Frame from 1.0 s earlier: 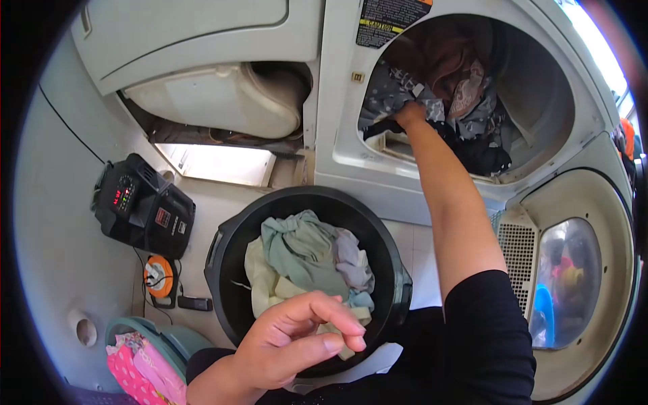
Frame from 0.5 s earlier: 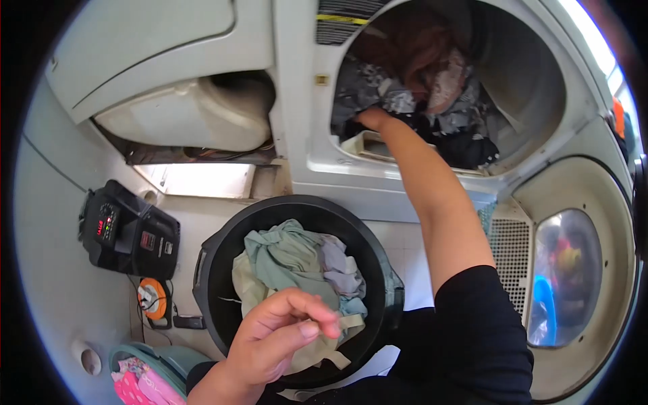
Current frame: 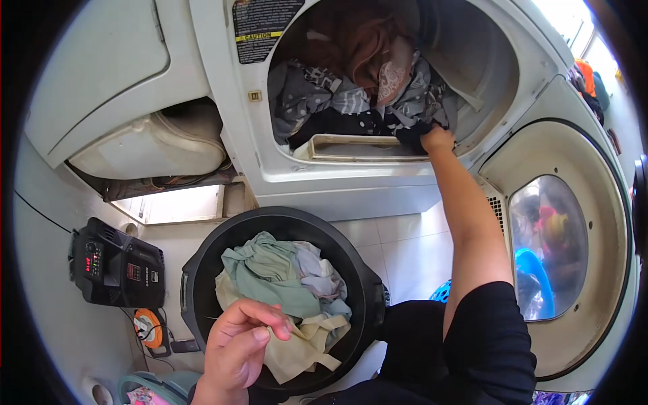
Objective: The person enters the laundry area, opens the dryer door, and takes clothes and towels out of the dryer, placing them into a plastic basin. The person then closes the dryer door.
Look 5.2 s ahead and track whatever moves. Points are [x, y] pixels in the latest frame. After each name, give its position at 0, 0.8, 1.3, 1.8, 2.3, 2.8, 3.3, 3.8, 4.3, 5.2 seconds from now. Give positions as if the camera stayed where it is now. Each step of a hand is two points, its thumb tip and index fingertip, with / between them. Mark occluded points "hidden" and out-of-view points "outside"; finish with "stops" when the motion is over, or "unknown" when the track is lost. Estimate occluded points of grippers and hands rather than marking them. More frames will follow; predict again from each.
white dryer door with window: [549, 248] [549, 248] [549, 248] [552, 261] [550, 270] [493, 255] [422, 130] [410, 87] [401, 85] [407, 83]
black plastic basin of laundry: [283, 299] [283, 299] [283, 299] [283, 299] [283, 299] [283, 299] [283, 299] [244, 303] stops
black garment: [390, 130] [362, 127] [370, 142] [370, 142] [370, 142] [370, 142] hidden hidden hidden hidden
left hand: [266, 334]/[272, 320] [270, 327]/[278, 311] outside outside outside outside/[219, 401] outside/[220, 398] [301, 382]/[294, 367] [295, 366]/[293, 358] [299, 380]/[296, 366]
right hand: [426, 138]/[431, 131] [392, 111]/[394, 111] [376, 231]/[374, 217] unknown

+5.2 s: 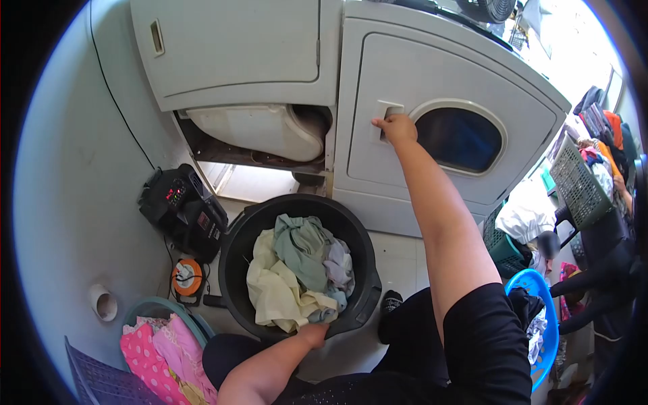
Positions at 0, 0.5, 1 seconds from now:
black plastic basin of laundry: [298, 268] [313, 271] [342, 297]
left hand: [322, 341]/[324, 329] [361, 336]/[359, 326] [410, 335]/[413, 327]
right hand: [376, 121]/[387, 132] [387, 245]/[386, 243] [445, 306]/[442, 303]

